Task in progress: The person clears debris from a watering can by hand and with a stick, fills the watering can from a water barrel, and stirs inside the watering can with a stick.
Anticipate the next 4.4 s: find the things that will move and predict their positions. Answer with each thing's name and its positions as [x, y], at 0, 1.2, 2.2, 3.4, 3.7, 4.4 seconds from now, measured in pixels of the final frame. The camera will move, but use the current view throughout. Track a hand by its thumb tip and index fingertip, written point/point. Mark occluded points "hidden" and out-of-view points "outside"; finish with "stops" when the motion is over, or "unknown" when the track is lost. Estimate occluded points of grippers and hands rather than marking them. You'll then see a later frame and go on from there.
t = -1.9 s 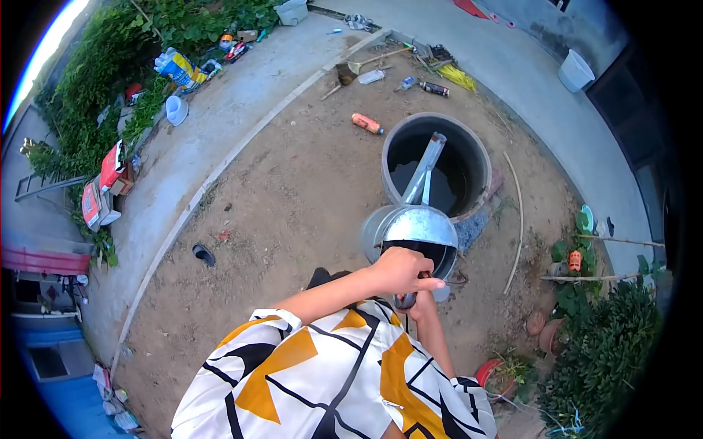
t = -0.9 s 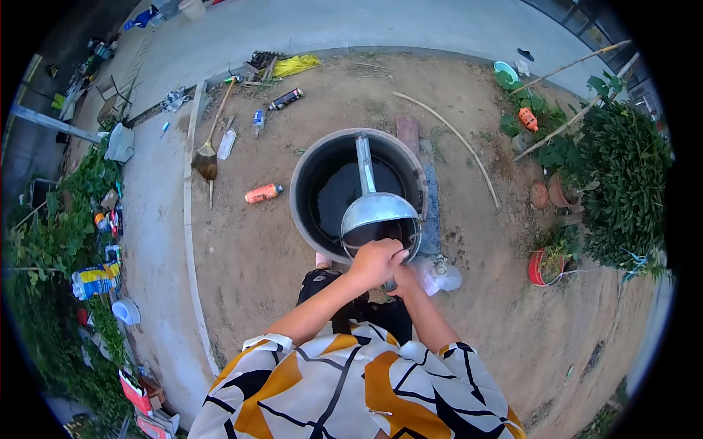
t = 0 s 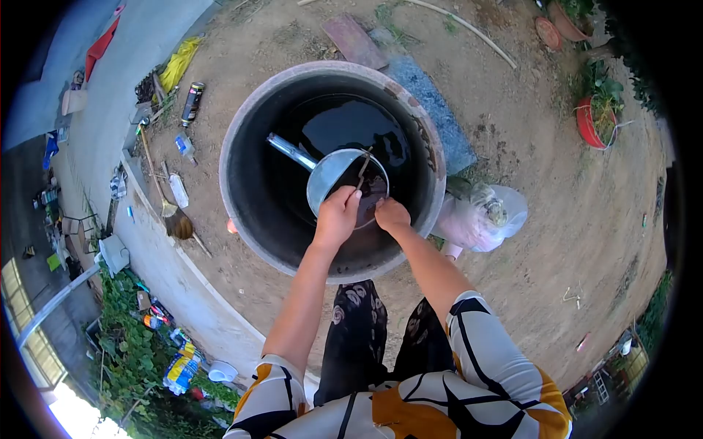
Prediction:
galvanized metal watering can: [345, 187] [341, 191] [354, 183] [390, 307] outside [524, 370]
left hand: [358, 193]/[356, 192] [361, 152]/[354, 156] [371, 140]/[363, 145] [398, 357]/[373, 346] outside [555, 362]/[548, 358]
right hand: [379, 199]/[386, 206] [380, 182]/[378, 189] [393, 164]/[394, 163] [425, 291]/[433, 277] outside [516, 376]/[514, 381]

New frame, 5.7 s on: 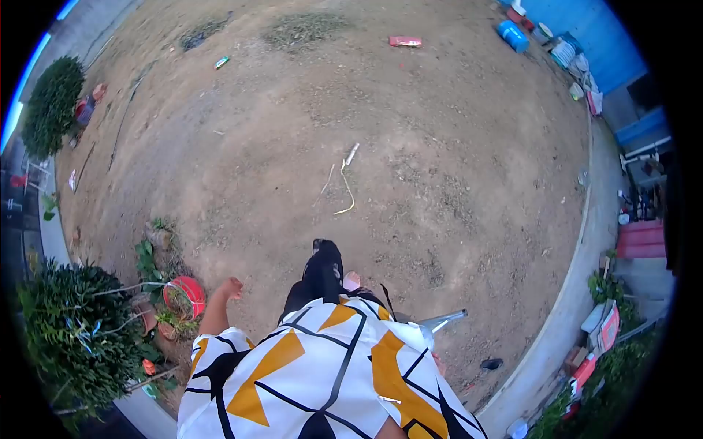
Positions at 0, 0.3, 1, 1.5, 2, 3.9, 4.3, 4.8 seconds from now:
galvanized metal watering can: [420, 334] [430, 257] [456, 170] [471, 78] [485, 44] outside outside outside
left hand: [242, 289]/[242, 289] [241, 203]/[241, 204] [316, 45]/[313, 46] [320, 38]/[317, 42] outside outside outside outside
right hand: [428, 352]/[427, 356] [441, 285]/[439, 288] [474, 187]/[474, 185] [473, 74]/[473, 72] [482, 41]/[482, 39] outside outside outside

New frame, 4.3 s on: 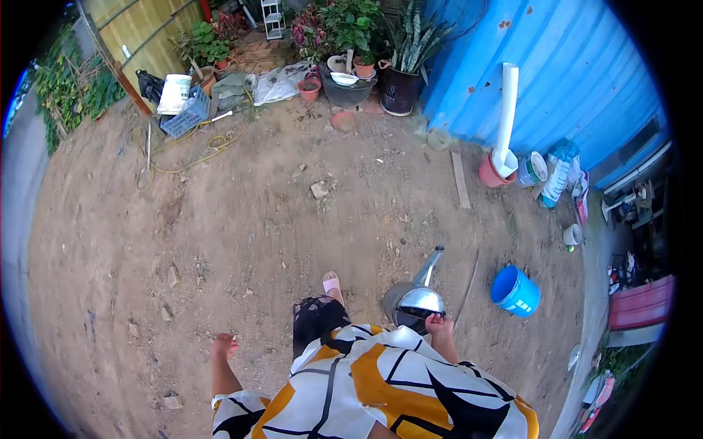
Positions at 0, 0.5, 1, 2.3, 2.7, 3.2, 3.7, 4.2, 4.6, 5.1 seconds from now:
galvanized metal watering can: [416, 306] [404, 256] [376, 198] [241, 28] [253, 16] [271, 12] [286, 13] [298, 8] [302, 7] [310, 9]
left hand: [231, 337]/[232, 337] [216, 267]/[217, 271] [208, 196]/[208, 200] [237, 31]/[235, 34] [250, 15]/[247, 20] [271, 1]/[266, 5] [285, 1]/[280, 3] outside outside outside/[306, 1]
right hand: [444, 319]/[442, 317] [432, 262]/[429, 260] [393, 202]/[392, 202] [244, 19]/[241, 22] [261, 29]/[265, 34] [271, 23]/[270, 28] [279, 27]/[276, 28] [286, 21]/[287, 23] [289, 16]/[287, 15] [298, 17]/[297, 18]

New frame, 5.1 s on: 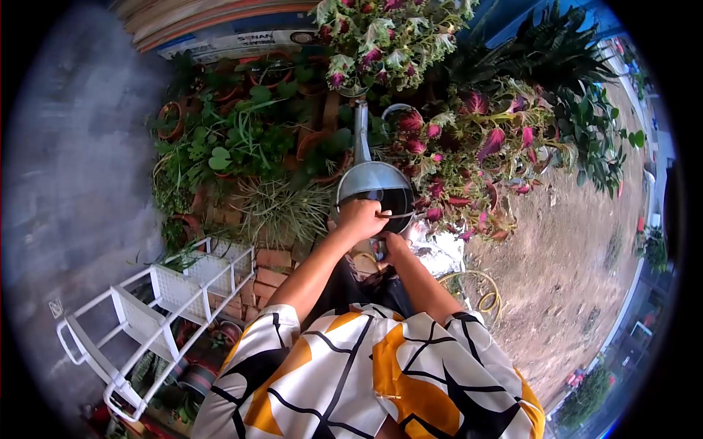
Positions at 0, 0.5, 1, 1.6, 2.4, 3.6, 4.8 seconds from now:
galvanized metal watering can: [375, 198] [376, 170] [372, 165] [371, 162] [371, 163] [398, 150] [422, 141]
left hand: [390, 215]/[376, 216] [380, 174]/[370, 177] [379, 157]/[369, 160] [378, 154]/[369, 156] [381, 162]/[370, 165] [410, 145]/[403, 143] [438, 136]/[431, 137]
right hand: [381, 234]/[377, 235] [379, 205]/[374, 208] [379, 193]/[373, 198] [380, 189]/[375, 196] [379, 193]/[374, 200] [401, 172]/[393, 176] [414, 169]/[405, 170]

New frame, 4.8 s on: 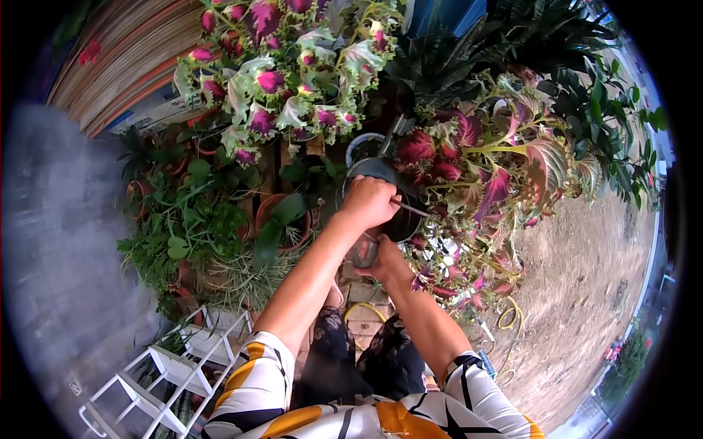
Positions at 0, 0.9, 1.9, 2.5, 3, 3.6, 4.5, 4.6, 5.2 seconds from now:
galvanized metal watering can: [381, 202] [400, 199] [404, 215] [374, 306] [336, 336] [179, 403] [148, 403] [142, 401] [65, 361]
left hand: [398, 198]/[387, 201] [428, 192]/[425, 189] [417, 237]/[405, 243] [388, 342]/[378, 343] [340, 382]/[331, 383] [152, 434]/[158, 436] [133, 420]/[141, 425] [126, 418]/[133, 421] unknown
right hand: [379, 235]/[368, 239] [411, 224]/[399, 226] [399, 258]/[387, 262] [392, 333]/[386, 339] [382, 375]/[391, 357] [259, 424]/[260, 411] [213, 419]/[215, 405] [208, 418]/[212, 404] [190, 426]/[197, 407]

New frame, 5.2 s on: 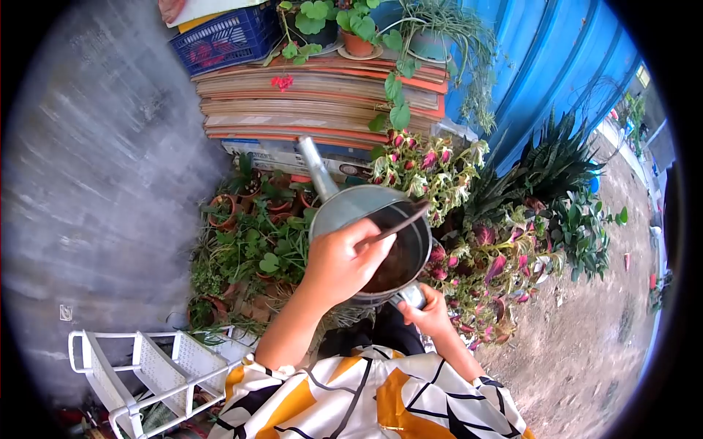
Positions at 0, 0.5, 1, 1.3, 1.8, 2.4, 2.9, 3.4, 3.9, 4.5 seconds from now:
galvanized metal watering can: [370, 241] [420, 134] [424, 69] [422, 51] [415, 45] [423, 29] [436, 19] [427, 33] [392, 56] [367, 77]
left hand: [385, 238]/[376, 246] [457, 88]/[441, 91] [444, 19]/[434, 24] [435, 5]/[429, 9] outside outside outside [443, 4]/[435, 8] [420, 13]/[410, 19] [410, 30]/[396, 34]
right hand: [400, 304]/[403, 297] [457, 162]/[457, 164] [461, 67]/[461, 73] [457, 46]/[459, 53] [453, 26]/[455, 34] [461, 16]/[466, 29] [468, 13]/[472, 29] [462, 50]/[465, 59] [433, 69]/[439, 75] [429, 79]/[432, 90]

